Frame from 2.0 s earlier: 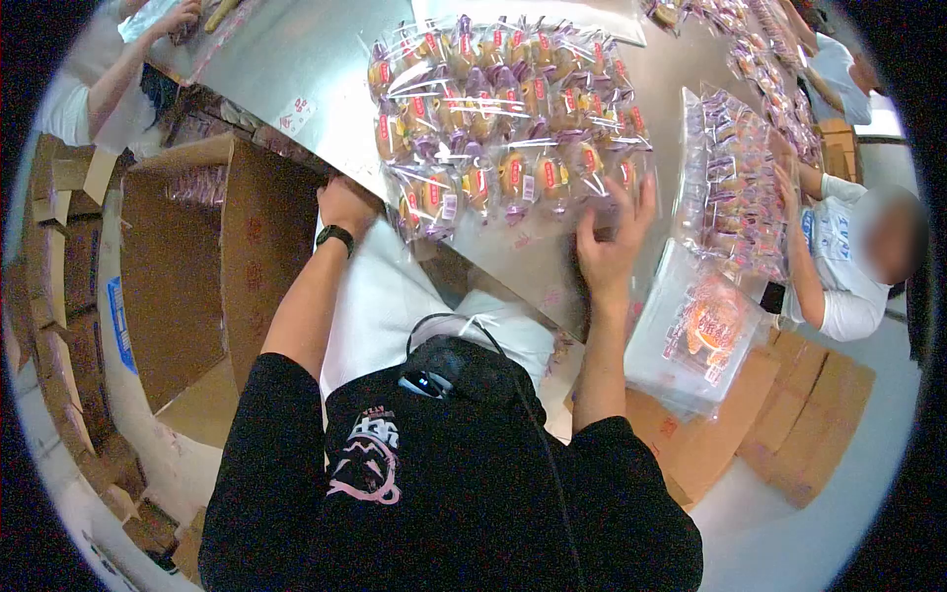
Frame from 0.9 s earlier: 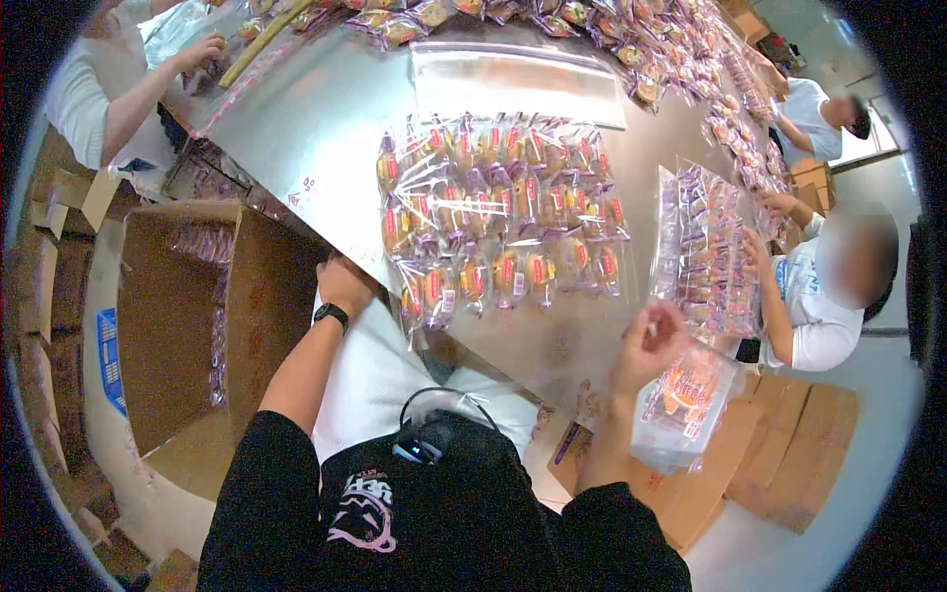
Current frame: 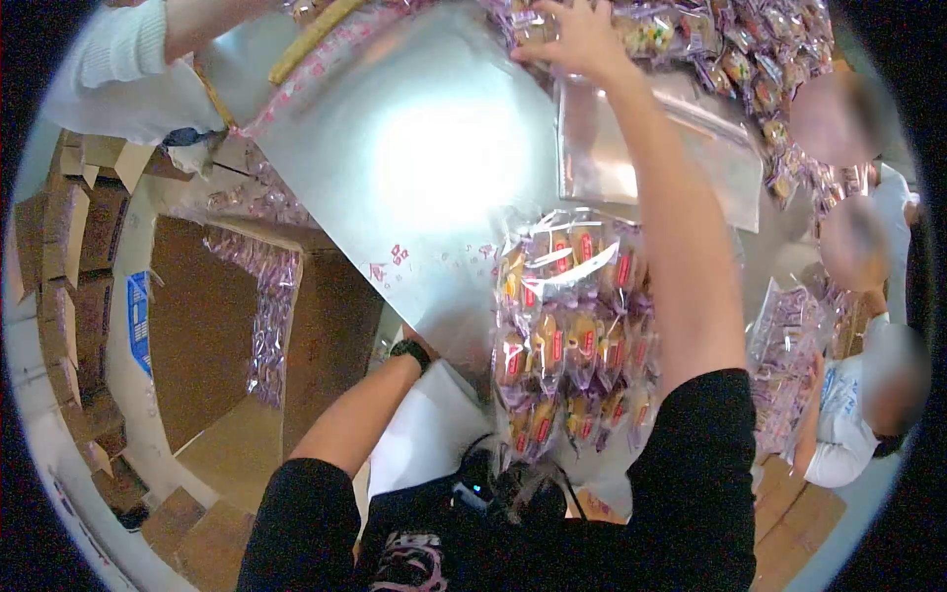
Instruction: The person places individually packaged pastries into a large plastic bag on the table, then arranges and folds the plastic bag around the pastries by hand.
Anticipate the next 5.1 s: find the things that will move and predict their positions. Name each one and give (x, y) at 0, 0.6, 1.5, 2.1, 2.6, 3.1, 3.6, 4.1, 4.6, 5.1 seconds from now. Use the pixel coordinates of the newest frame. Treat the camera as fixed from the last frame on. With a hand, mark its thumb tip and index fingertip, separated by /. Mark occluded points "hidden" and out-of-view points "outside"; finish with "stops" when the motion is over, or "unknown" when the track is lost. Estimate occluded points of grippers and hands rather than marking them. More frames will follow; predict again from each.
large clear plastic bag of pastries: (580, 348) (580, 348) (580, 348) (580, 348) (580, 348) (580, 348) (580, 348) (580, 348) (624, 331) (620, 318)
pastry in purple-edged wrapper: (536, 27) (721, 475) outside (596, 502) (600, 489) (566, 507) (573, 509) (614, 507) (615, 503) (649, 463)
pastry in purple-edged wrapper: hidden (739, 485) outside (661, 500) (640, 505) (615, 515) (613, 504) (637, 493) (640, 478) (661, 430)
left hand: (462, 306)/(463, 295) (467, 307)/(467, 302) outside/(575, 575) (586, 505)/(600, 474) (597, 479)/(599, 466) (587, 493)/(591, 467) (583, 509)/(591, 469) (615, 520)/(611, 480) (588, 488)/(631, 474) (610, 455)/(648, 434)
right hand: (528, 59)/(539, 7) (715, 511)/(755, 453) outside (687, 515)/(670, 477) (658, 516)/(661, 472) (592, 536)/(641, 483) (596, 524)/(633, 485) (589, 510)/(638, 497) (582, 512)/(632, 490) (634, 483)/(679, 440)

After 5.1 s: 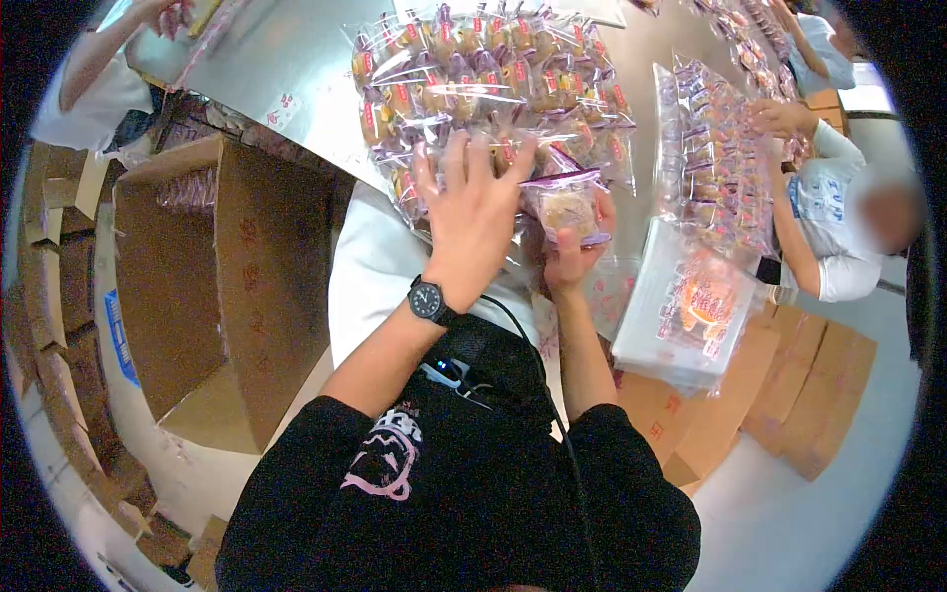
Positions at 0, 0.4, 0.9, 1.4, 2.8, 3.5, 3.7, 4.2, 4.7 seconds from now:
pastry in purple-edged wrapper: (565, 209) (554, 185) (530, 169) (515, 166) (543, 140) hidden hidden hidden hidden
pastry in purple-edged wrapper: (555, 163) (546, 139) (562, 149) (549, 150) (572, 135) hidden hidden hidden hidden
left hand: (502, 193)/(516, 140) (495, 181)/(503, 152) (479, 186)/(493, 152) (478, 190)/(485, 150) (503, 165)/(509, 125) (502, 203)/(500, 155) (491, 211)/(494, 165) (489, 220)/(496, 163) (420, 199)/(374, 162)
right hand: (554, 228)/(593, 183) (531, 205)/(582, 170) (508, 181)/(547, 152) (495, 184)/(536, 151) (529, 162)/(539, 124) (525, 182)/(533, 140) (513, 187)/(513, 152) (488, 171)/(493, 126) (440, 183)/(432, 142)

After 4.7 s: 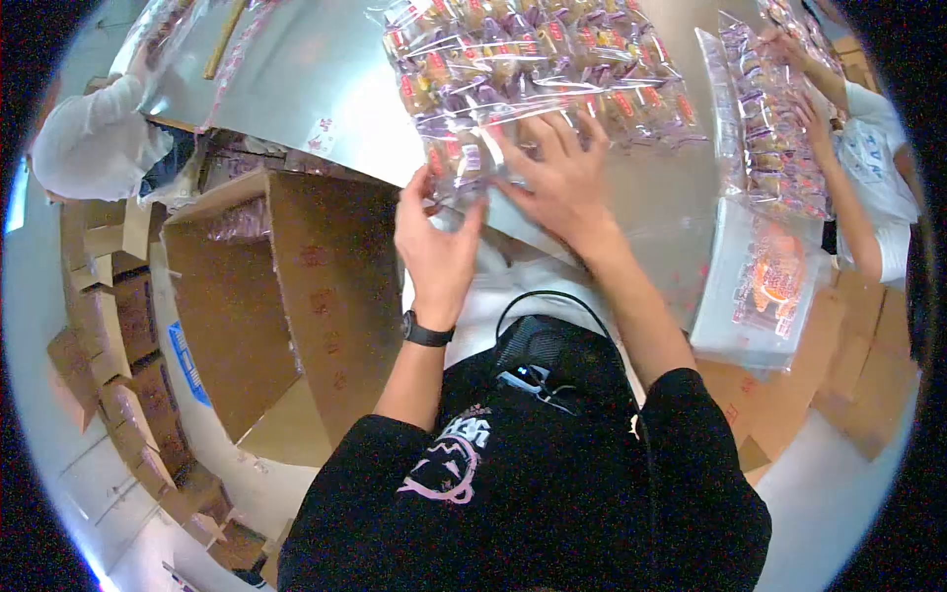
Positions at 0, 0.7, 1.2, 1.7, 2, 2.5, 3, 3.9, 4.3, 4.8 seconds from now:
left hand: (482, 200)/(427, 165) (462, 193)/(427, 154) (462, 183)/(423, 150) (469, 241)/(447, 210) (532, 206)/(533, 167) (548, 190)/(553, 156) (561, 167)/(563, 119) (567, 170)/(569, 122) (526, 216)/(521, 181) (530, 240)/(517, 209)
right hand: (501, 180)/(486, 136) (482, 185)/(482, 139) (482, 180)/(479, 142) (536, 189)/(548, 136) (554, 158)/(571, 113) (574, 151)/(569, 117) (644, 158)/(626, 106) (591, 150)/(598, 98) (583, 170)/(579, 136) (603, 176)/(598, 159)

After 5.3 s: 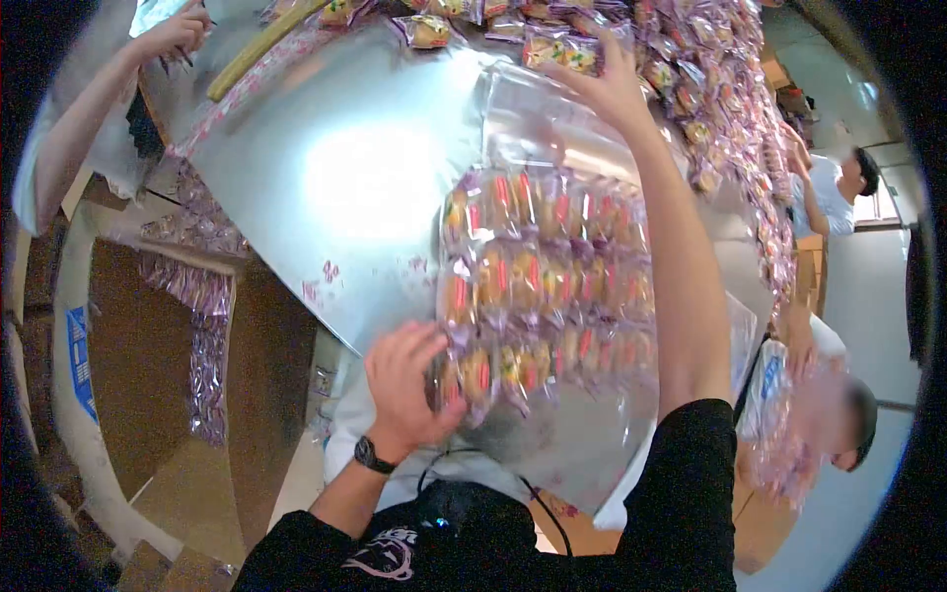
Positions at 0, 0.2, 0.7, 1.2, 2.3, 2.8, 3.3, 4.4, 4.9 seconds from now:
large clear plastic bag of pastries: (555, 293) (534, 285) (554, 297) (578, 319) (578, 332) (576, 338) (577, 328) (579, 334) (577, 343)
small bunch of wrapped pastries: (562, 52) (546, 46) (611, 231) (629, 495) (581, 457) (577, 468) (569, 452) stops
left hand: (474, 398)/(439, 337) (467, 403)/(437, 342) (456, 386)/(433, 341) (519, 463)/(518, 433) (529, 431)/(552, 398) (514, 421)/(531, 392) (522, 408)/(537, 381) stops
right hand: (554, 67)/(599, 29) (528, 56)/(580, 22) (676, 86)/(680, 74) (591, 475)/(652, 453) (542, 445)/(574, 431) (550, 453)/(581, 429) (544, 447)/(561, 422) (538, 441)/(574, 425) (539, 440)/(579, 423)

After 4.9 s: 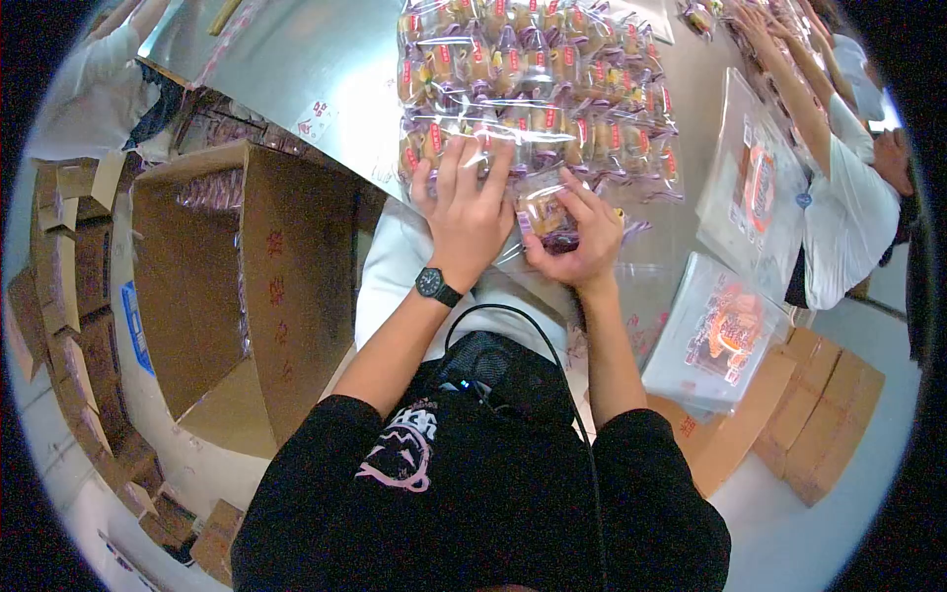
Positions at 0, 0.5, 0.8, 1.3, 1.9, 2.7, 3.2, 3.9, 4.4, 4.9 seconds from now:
left hand: (500, 192)/(508, 145) (431, 209)/(390, 174) (427, 199)/(398, 158) (419, 183)/(400, 158) (466, 189)/(462, 129) (513, 222)/(532, 188) (535, 207)/(562, 173) (534, 184)/(549, 168) (523, 172)/(532, 147) (522, 195)/(545, 171)
right hand: (530, 227)/(560, 187) (532, 227)/(561, 190) (531, 227)/(557, 189) (529, 226)/(557, 187) (531, 225)/(557, 186) (551, 229)/(576, 196) (545, 236)/(555, 201) (549, 238)/(557, 202) (552, 228)/(554, 197) (544, 225)/(553, 190)

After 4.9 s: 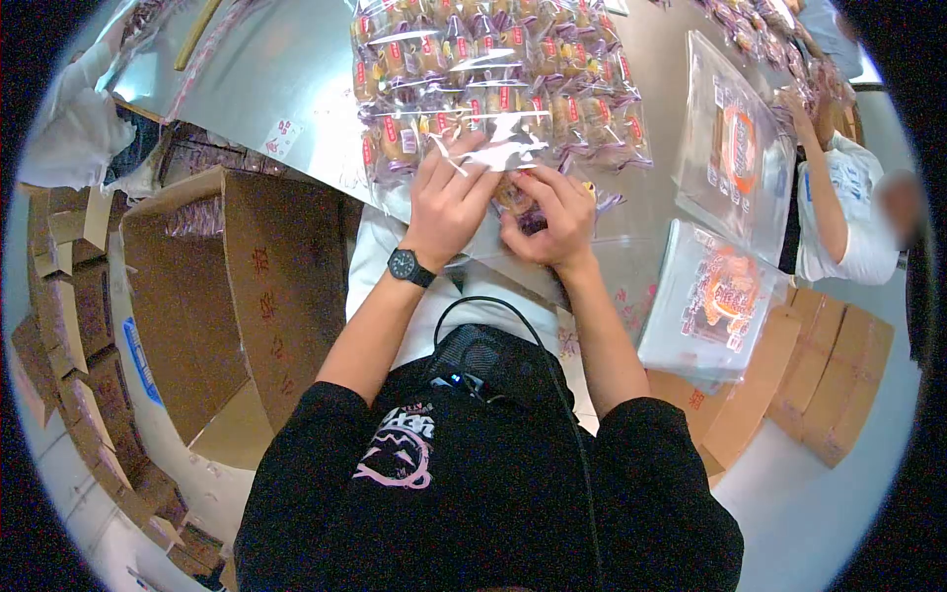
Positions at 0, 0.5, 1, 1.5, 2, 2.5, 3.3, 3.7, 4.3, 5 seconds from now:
large clear plastic bag of pastries: (496, 89) (498, 94) (503, 93) (508, 89) (496, 85) (487, 76) (479, 77) (483, 64) (488, 68) (499, 85)
small bunch of wrapped pastries: (521, 200) (524, 197) (533, 191) (532, 177) (536, 153) (541, 143) (528, 137) (522, 134) (544, 153) (571, 177)
left hand: (487, 183)/(505, 156) (492, 171)/(515, 135) (489, 169)/(514, 135) (487, 159)/(500, 121) (487, 150)/(496, 111) (496, 132)/(478, 106) (469, 127)/(480, 95) (474, 141)/(474, 90) (497, 132)/(505, 96) (513, 195)/(527, 150)
right hand: (512, 210)/(515, 174) (512, 208)/(516, 172) (527, 202)/(532, 174) (508, 201)/(538, 179) (526, 177)/(537, 149) (531, 153)/(547, 128) (505, 122)/(504, 86) (517, 146)/(533, 86) (539, 132)/(528, 100) (599, 190)/(600, 173)

